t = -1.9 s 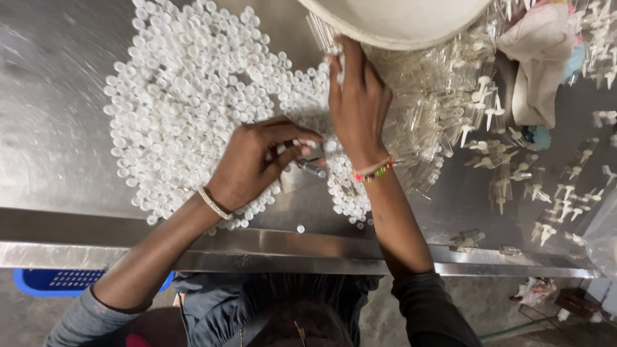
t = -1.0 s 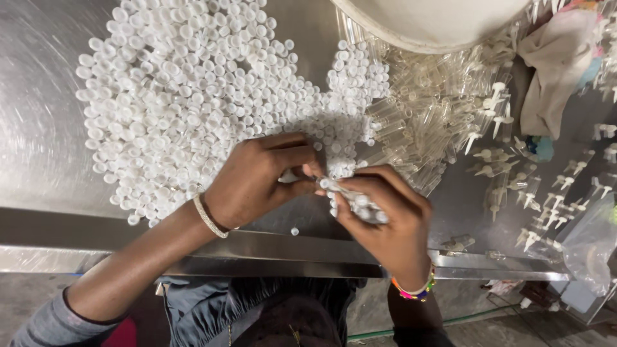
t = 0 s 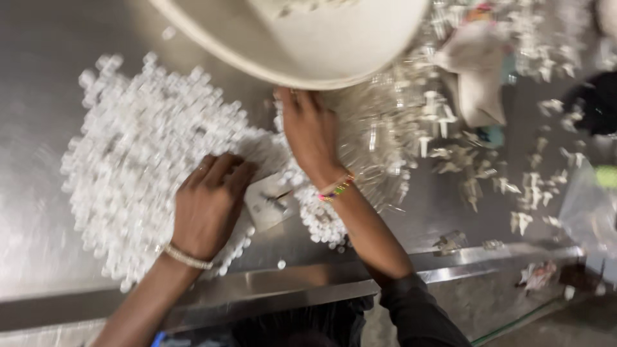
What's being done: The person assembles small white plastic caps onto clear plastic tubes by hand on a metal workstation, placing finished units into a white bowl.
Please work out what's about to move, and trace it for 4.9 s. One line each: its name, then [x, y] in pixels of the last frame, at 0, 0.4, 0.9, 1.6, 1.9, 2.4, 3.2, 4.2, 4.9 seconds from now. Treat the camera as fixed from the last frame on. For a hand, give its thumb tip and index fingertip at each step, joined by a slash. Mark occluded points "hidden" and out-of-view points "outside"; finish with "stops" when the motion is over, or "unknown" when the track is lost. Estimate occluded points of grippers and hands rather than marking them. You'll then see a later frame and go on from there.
bunch of clear tubes with white caps: [288, 178] [298, 155] [325, 211] [328, 226] [324, 226] [318, 226] [316, 179] [323, 232] [333, 224]
left hand: [240, 178]/[251, 164] [263, 184]/[261, 174] [284, 199]/[291, 182] [289, 212]/[290, 188] [262, 193]/[272, 178] [255, 166]/[258, 157] [286, 212]/[295, 203] [247, 172]/[258, 160] [290, 212]/[295, 198]
right hand: [285, 101]/[288, 93] [302, 153]/[284, 127] [299, 205]/[306, 194] [302, 214]/[308, 203] [288, 225]/[275, 204] [291, 202]/[302, 199] [300, 168]/[301, 146] [292, 206]/[305, 200] [311, 111]/[308, 75]

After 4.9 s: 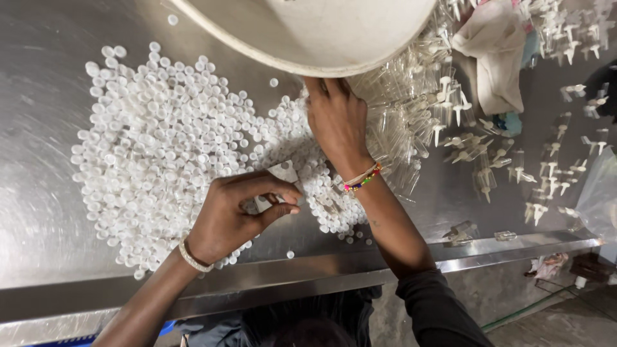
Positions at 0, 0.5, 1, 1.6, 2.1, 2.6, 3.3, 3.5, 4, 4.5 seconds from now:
bunch of clear tubes with white caps: [339, 220] [346, 214] [353, 145] [367, 16] hidden hidden hidden hidden hidden hidden
bunch of clear tubes with white caps: hidden hidden hidden hidden hidden hidden [301, 214] [303, 212] [309, 207] [321, 218]
left hand: [294, 210]/[297, 195] [295, 208]/[299, 180] [279, 202]/[289, 175] [224, 284]/[223, 248] [249, 188]/[253, 180] [279, 198]/[285, 189] [296, 218]/[290, 197] [286, 212]/[281, 185] [255, 167]/[256, 160] [270, 184]/[275, 175]
right hand: [313, 102]/[308, 65] [317, 214]/[319, 196] [295, 213]/[285, 192] [343, 45]/outside [287, 109]/[273, 86] [289, 119]/[278, 95] [303, 206]/[316, 205] [291, 206]/[298, 195] [296, 200]/[302, 197] [318, 204]/[295, 196]

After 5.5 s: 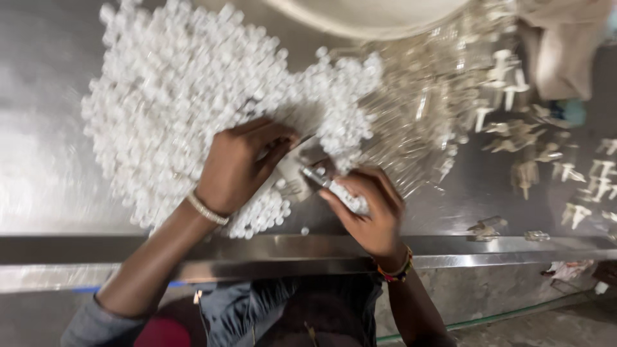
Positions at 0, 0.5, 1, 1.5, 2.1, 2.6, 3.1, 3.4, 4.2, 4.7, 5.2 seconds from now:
bunch of clear tubes with white caps: [349, 199] [342, 198] [334, 198] [363, 170] [367, 201] [331, 196] [367, 210] [372, 196] [375, 200] [376, 202] [366, 209]
left hand: [288, 148]/[293, 139] [302, 180]/[314, 174] [293, 181]/[296, 157] [293, 153]/[298, 148] [318, 191]/[317, 175] [272, 134]/[272, 123] [303, 151]/[306, 150] [308, 185]/[318, 179] [279, 143]/[282, 127] [288, 145]/[290, 141] [303, 187]/[305, 183]
right hand: [325, 198]/[336, 183] [291, 225]/[287, 215] [311, 191]/[319, 179] [346, 150]/[344, 138] [338, 183]/[345, 173] [302, 189]/[314, 175] [356, 194]/[356, 176] [349, 187]/[355, 174] [292, 175]/[308, 179] [358, 186]/[365, 176] [335, 194]/[340, 185]

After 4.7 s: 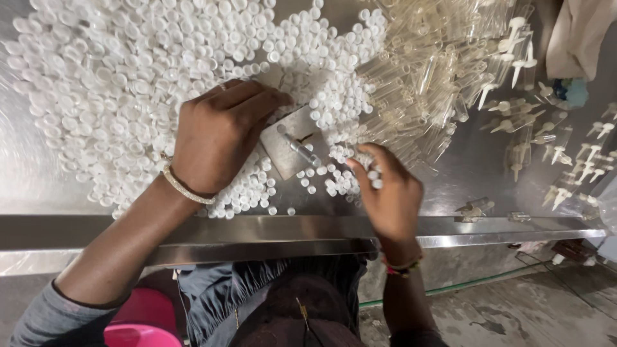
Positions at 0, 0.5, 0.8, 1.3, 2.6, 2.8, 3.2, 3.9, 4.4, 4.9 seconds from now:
bunch of clear tubes with white caps: [373, 174] [367, 186] [305, 173] [404, 182] [312, 176] [349, 194] [370, 113] [331, 179] [355, 186] [349, 114]
left hand: [277, 111]/[280, 106] [296, 161]/[299, 157] [281, 153]/[290, 123] [269, 122]/[268, 115] [278, 120]/[278, 104] [274, 115]/[276, 106] [298, 139]/[308, 131] [287, 143]/[290, 132] [278, 129]/[288, 126] [301, 163]/[305, 150]
right hand: [353, 157]/[362, 146] [331, 169]/[339, 159] [293, 152]/[311, 154] [357, 163]/[370, 157] [285, 161]/[299, 154] [313, 165]/[329, 159] [375, 111]/[360, 78] [310, 168]/[311, 153] [326, 171]/[333, 158] [345, 106]/[333, 81]

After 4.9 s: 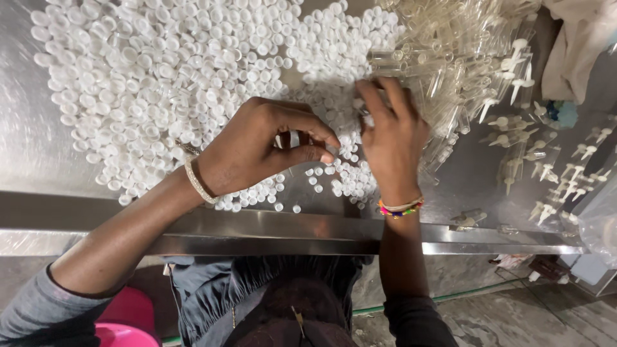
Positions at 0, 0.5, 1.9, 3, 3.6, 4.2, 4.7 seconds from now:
bunch of clear tubes with white caps: [367, 120] [376, 184] [358, 172] [339, 188] [403, 120] [329, 191] [405, 201]
left hand: [325, 160]/[329, 148] [324, 161]/[321, 148] [315, 131]/[324, 119] [280, 98]/[292, 94] [315, 158]/[323, 151] [303, 142]/[305, 134] [268, 103]/[278, 100]
right hand: [363, 112]/[358, 85] [332, 168]/[346, 153] [351, 162]/[353, 143] [317, 169]/[322, 153] [394, 108]/[393, 87] [302, 164]/[312, 160] [369, 151]/[384, 153]

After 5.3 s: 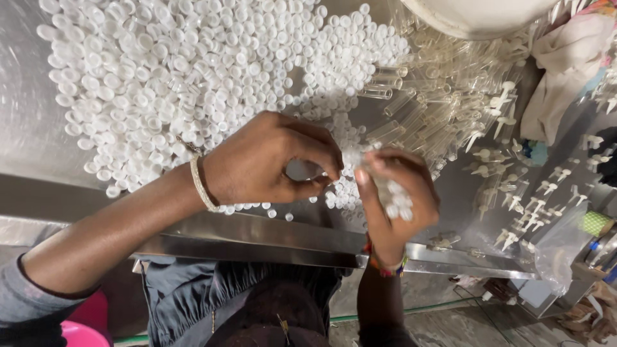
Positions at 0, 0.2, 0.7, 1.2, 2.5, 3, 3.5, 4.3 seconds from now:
bunch of clear tubes with white caps: [396, 200] [389, 220] [346, 200] [540, 32] hidden hidden hidden hidden
bunch of clear tubes with white caps: hidden hidden hidden hidden [345, 180] [412, 102] [362, 157] [332, 175]
left hand: [324, 180]/[328, 176] [331, 172]/[329, 161] [302, 122]/[329, 106] [310, 127]/[317, 117] [263, 49]/[257, 7] [306, 96]/[302, 92] [316, 159]/[327, 163] [298, 92]/[299, 84]
right hand: [360, 170]/[374, 159] [347, 190]/[361, 180] [319, 174]/[334, 168] [476, 48]/outside [317, 165]/[336, 156] [407, 110]/[413, 91] [347, 152]/[360, 134] [313, 165]/[336, 162]

